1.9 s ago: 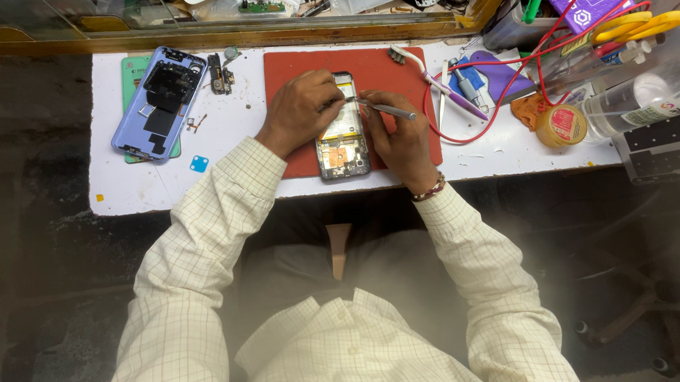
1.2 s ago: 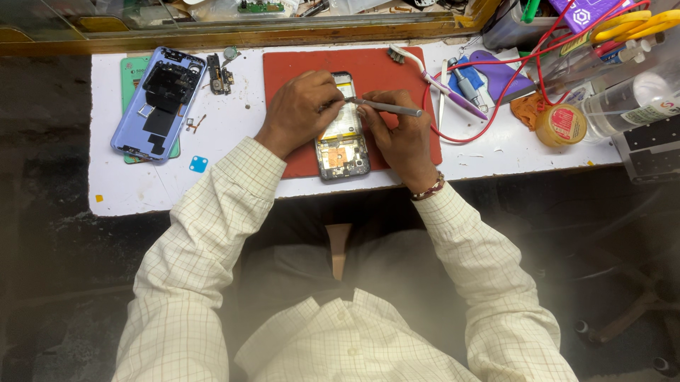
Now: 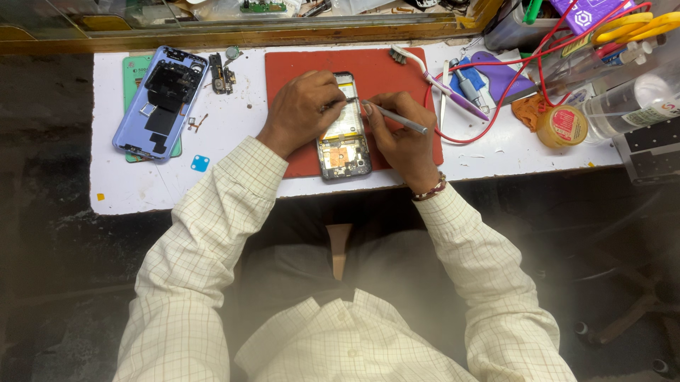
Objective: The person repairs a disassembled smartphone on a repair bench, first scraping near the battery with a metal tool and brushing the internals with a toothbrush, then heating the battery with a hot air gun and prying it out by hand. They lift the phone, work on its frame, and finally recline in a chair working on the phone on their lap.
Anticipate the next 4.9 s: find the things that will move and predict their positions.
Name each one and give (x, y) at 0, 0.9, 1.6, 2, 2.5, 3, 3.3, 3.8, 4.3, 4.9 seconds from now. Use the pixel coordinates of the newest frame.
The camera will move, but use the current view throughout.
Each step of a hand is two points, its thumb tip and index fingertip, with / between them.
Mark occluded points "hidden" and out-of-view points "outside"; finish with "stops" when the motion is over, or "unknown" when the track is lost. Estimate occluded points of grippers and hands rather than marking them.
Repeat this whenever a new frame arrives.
silver metal scalpel tool: (394, 116) (468, 52) (456, 75) stops
purple and white toothbrush: (439, 85) (439, 85) (439, 85) (440, 84) (426, 83) (420, 117) (412, 129) (400, 121) (394, 124) (388, 120)
left hand: (342, 104)/(335, 104) (341, 94)/(334, 95) (333, 78)/(334, 77) (327, 79)/(334, 74) (329, 85)/(329, 82) (335, 90)/(330, 92) (336, 88)/(334, 88) (330, 98)/(336, 94) (333, 105)/(339, 100) (334, 105)/(338, 103)
right hand: (368, 105)/(376, 105) (454, 75)/(477, 67) (435, 101)/(443, 101) (446, 103)/(456, 87) (444, 99)/(447, 89) (435, 134)/(433, 114) (427, 144)/(424, 126) (416, 138)/(413, 119) (415, 141)/(407, 128) (407, 138)/(399, 124)

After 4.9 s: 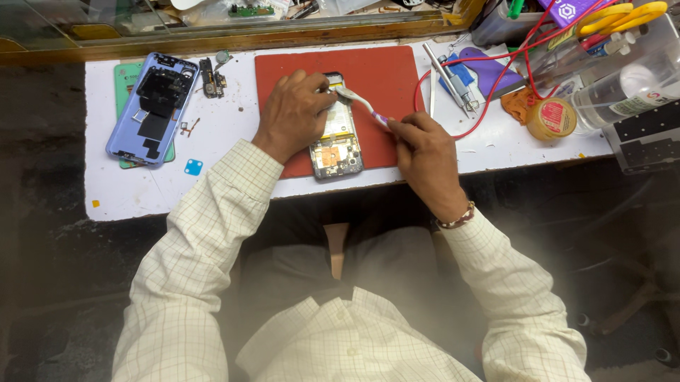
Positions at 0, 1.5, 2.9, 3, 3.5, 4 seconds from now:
purple and white toothbrush: (379, 118) (372, 102) (380, 83) (374, 90) (415, 69) (416, 84)
left hand: (327, 105)/(331, 103) (319, 124)/(329, 104) (322, 122)/(332, 104) (321, 122)/(333, 104) (314, 124)/(327, 105) (294, 118)/(307, 103)
right hand: (400, 135)/(391, 122) (394, 113)/(385, 104) (409, 87)/(393, 82) (405, 94)/(388, 88) (430, 87)/(427, 78) (660, 100)/(672, 91)

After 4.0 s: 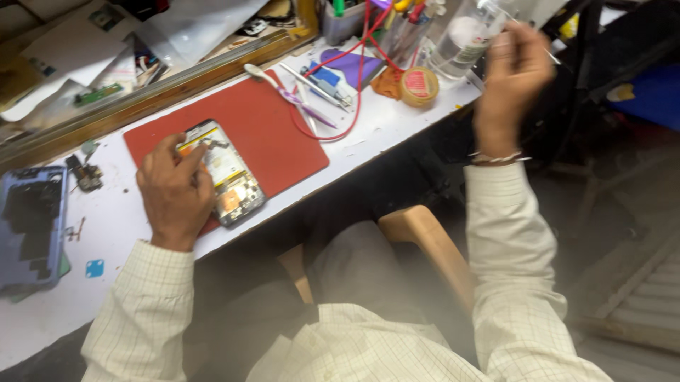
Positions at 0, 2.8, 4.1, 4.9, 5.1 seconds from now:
left hand: (202, 169)/(208, 151) (183, 179)/(178, 158) (195, 164)/(173, 138) (211, 143)/(208, 128) (218, 143)/(212, 130)

